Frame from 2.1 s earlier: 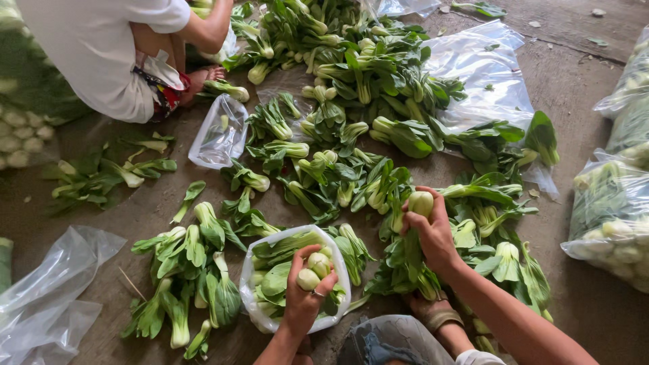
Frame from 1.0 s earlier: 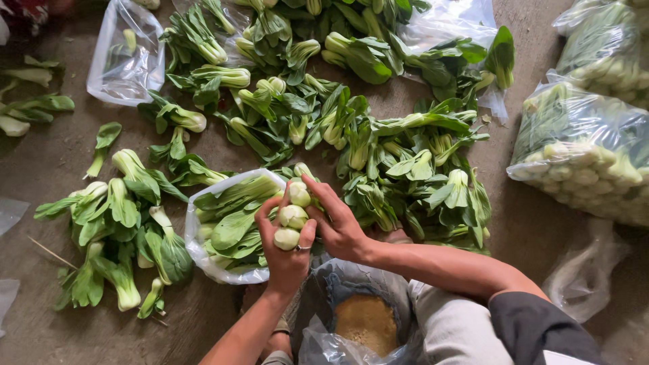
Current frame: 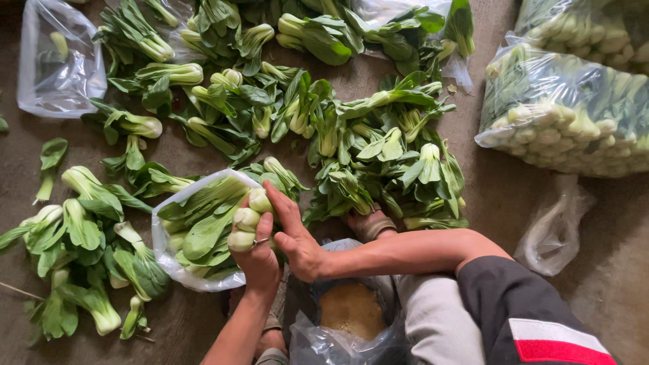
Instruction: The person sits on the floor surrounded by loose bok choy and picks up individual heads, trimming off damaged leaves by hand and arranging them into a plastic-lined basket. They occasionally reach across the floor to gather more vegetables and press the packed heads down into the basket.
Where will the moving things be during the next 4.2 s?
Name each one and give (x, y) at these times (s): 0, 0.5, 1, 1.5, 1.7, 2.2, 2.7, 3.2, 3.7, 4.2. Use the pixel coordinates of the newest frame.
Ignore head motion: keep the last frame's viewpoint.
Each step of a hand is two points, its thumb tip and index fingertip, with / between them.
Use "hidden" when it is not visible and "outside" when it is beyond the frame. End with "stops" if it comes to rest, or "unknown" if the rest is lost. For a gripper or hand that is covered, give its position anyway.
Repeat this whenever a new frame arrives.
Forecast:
bunch of bok choy: (246, 220) (185, 240) (193, 249) (180, 272) (195, 268) (207, 265) (209, 260) (210, 261) (220, 265) (217, 241)
bok choy head: (261, 200) (198, 222) (211, 233) (195, 254) (212, 250) (222, 249) (226, 245) (224, 245) (238, 253) (235, 224)
bok choy head: hidden hidden hidden hidden hidden hidden hidden (364, 123) (370, 118) (330, 155)
left hand: (269, 217)/(252, 197) (213, 238)/(198, 216) (219, 249)/(207, 225) (206, 272)/(195, 245) (221, 268)/(211, 241) (230, 266)/(223, 239) (233, 264)/(226, 238) (230, 265)/(222, 237) (243, 274)/(238, 245) (245, 244)/(234, 217)
right hand: (277, 236)/(269, 185) (270, 190)/(272, 162) (255, 181)/(264, 166) (350, 216)/(331, 175) (338, 202)/(333, 171) (328, 203)/(319, 179) (383, 142)/(358, 154) (396, 131)/(407, 130) (357, 116)/(374, 111) (340, 164)/(339, 145)

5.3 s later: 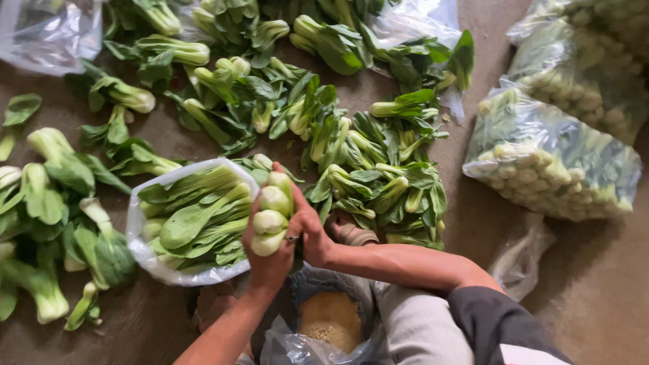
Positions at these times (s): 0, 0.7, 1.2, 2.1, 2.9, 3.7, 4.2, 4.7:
bunch of bok choy: (272, 213) (202, 260) (210, 235) (249, 235) (160, 258) (179, 257) (190, 248) (189, 226)
bok choy head: (279, 186) (224, 232) (232, 209) hidden hidden hidden hidden hidden
bok choy head: (401, 107) (400, 113) (306, 165) (263, 201) (180, 224) (202, 226) (214, 220) (213, 200)
bok choy head: hidden hidden hidden hidden hidden (361, 145) (332, 181) (382, 114)
left hand: (301, 219)/(271, 192) (237, 253)/(216, 228) (247, 237)/(240, 217) (279, 233)/(247, 209) (186, 264)/(181, 244) (206, 264)/(194, 236) (219, 259)/(213, 238) (221, 232)/(202, 206)
right hand: (308, 220)/(278, 171) (370, 110)/(355, 77) (305, 170)/(306, 159) (282, 225)/(254, 178) (350, 121)/(351, 111) (351, 159)/(358, 131) (310, 178)/(340, 187) (366, 130)/(389, 118)

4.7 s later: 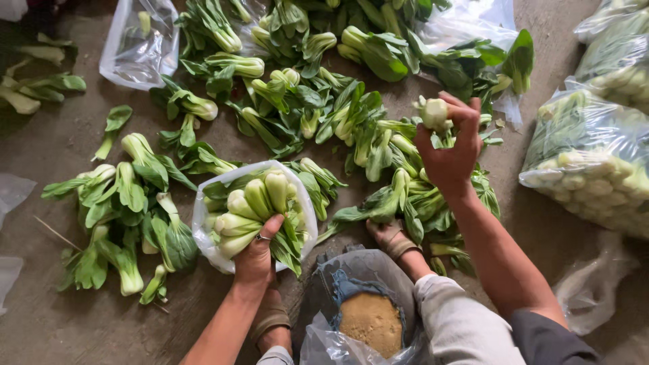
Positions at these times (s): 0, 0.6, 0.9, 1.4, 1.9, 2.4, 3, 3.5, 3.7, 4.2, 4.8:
bunch of bok choy: (253, 213) (300, 202) (310, 211) (315, 235) (219, 232) (149, 264) (138, 286) stops
bok choy head: (434, 114) (322, 170) (325, 173) hidden hidden hidden hidden hidden hidden hidden hidden
left hand: (279, 221)/(263, 197) (315, 214)/(298, 196) (327, 233)/(319, 213) (370, 284)/(343, 231) (213, 198)/(190, 199) (191, 190)/(192, 187) (201, 241)/(205, 245) (253, 269)/(252, 252) (240, 259)/(248, 254) (228, 258)/(240, 255) (247, 268)/(246, 275)
right hand: (417, 129)/(441, 117) (322, 192)/(326, 165) (317, 267)/(341, 166) (351, 265)/(343, 185) (305, 231)/(261, 154) (229, 258)/(180, 196) (225, 265)/(183, 220) (209, 201)/(212, 192) (205, 189)/(211, 184) (239, 271)/(205, 260) (234, 276)/(212, 264)

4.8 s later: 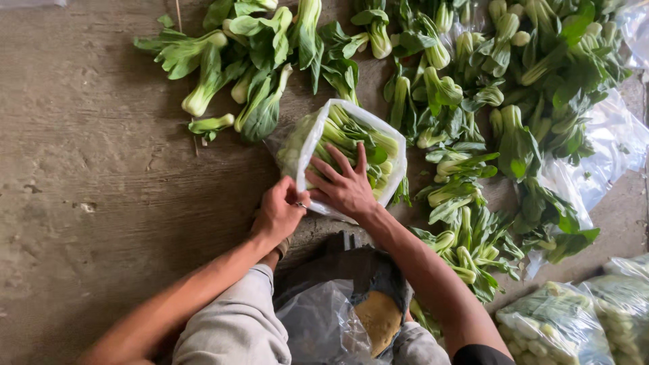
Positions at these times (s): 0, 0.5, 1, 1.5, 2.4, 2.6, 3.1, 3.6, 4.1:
open plastic bag of bok choy with rolled rim: (343, 159) (335, 159) (340, 163) (341, 171) (339, 168) (338, 168) (337, 168) (351, 171) (341, 176)
left hand: (309, 193)/(301, 197) (331, 206)/(319, 206) (306, 158)/(294, 167) (301, 119)/(307, 111) (291, 117)/(309, 109) (305, 127)/(311, 113) (342, 141)/(303, 105) (345, 120)/(340, 124) (359, 162)/(358, 145)
right hand: (305, 191)/(301, 167) (311, 174)/(309, 149) (308, 190)/(313, 149) (306, 205)/(304, 162) (337, 182)/(338, 159) (331, 171)/(330, 154) (334, 175)/(337, 152) (325, 151)/(334, 118) (331, 161)/(336, 133)

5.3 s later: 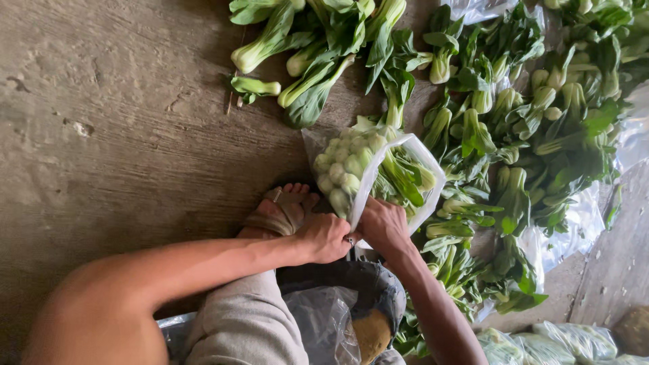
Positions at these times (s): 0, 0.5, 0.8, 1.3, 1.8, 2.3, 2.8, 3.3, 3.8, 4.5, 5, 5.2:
bunch of bok choy: hidden hidden hidden hidden hidden (401, 269) (459, 278) (408, 191) (464, 251) (433, 185) (426, 204) (439, 203)
bok choy head: hidden hidden hidden hidden hidden hidden hidden hidden (540, 248) (456, 205) (460, 216) (486, 215)
left hand: (357, 239)/(340, 238) (349, 233)/(330, 237) (321, 225)/(302, 227) (334, 183)/(330, 160) (354, 202)/(375, 175) (411, 235)/(422, 227) (434, 267)/(464, 251) (424, 200)/(419, 189) (474, 277)/(489, 235) (435, 209)/(445, 178) (440, 225)/(446, 198) (450, 223)/(463, 186)
right hand: (356, 226)/(354, 211) (346, 220)/(346, 207) (329, 213)/(332, 204) (393, 211)/(396, 210) (427, 237)/(421, 232) (410, 257)/(426, 267) (455, 281)/(474, 271) (429, 256)/(437, 258) (444, 257)/(482, 240) (439, 213)/(451, 199) (446, 226)/(481, 223) (475, 226)/(508, 223)

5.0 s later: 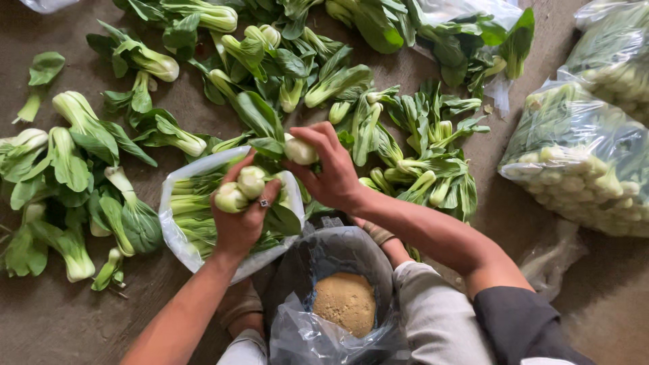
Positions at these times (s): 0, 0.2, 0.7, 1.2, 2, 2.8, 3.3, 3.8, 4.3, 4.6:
bunch of bok choy: (243, 191) (238, 185) (279, 175) (207, 188) (244, 176) (221, 176) (207, 186) (249, 178) (303, 200) (270, 211)
bok choy head: (289, 145) (337, 81) (373, 69) (373, 69) (373, 69) (373, 69) hidden hidden hidden hidden
left hand: (276, 183)/(258, 156) (271, 179)/(239, 141) (303, 183)/(281, 139) (240, 187)/(232, 168) (269, 182)/(250, 146) (249, 175)/(231, 157) (234, 198)/(217, 164) (275, 194)/(260, 161) (315, 209)/(297, 162) (301, 215)/(288, 177)
right hand: (296, 163)/(299, 132) (343, 101)/(345, 68) (311, 172)/(308, 123) (304, 139)/(294, 116) (278, 162)/(282, 134) (275, 166)/(250, 147) (322, 96)/(313, 73) (276, 165)/(258, 129) (342, 198)/(298, 123) (303, 224)/(293, 151)

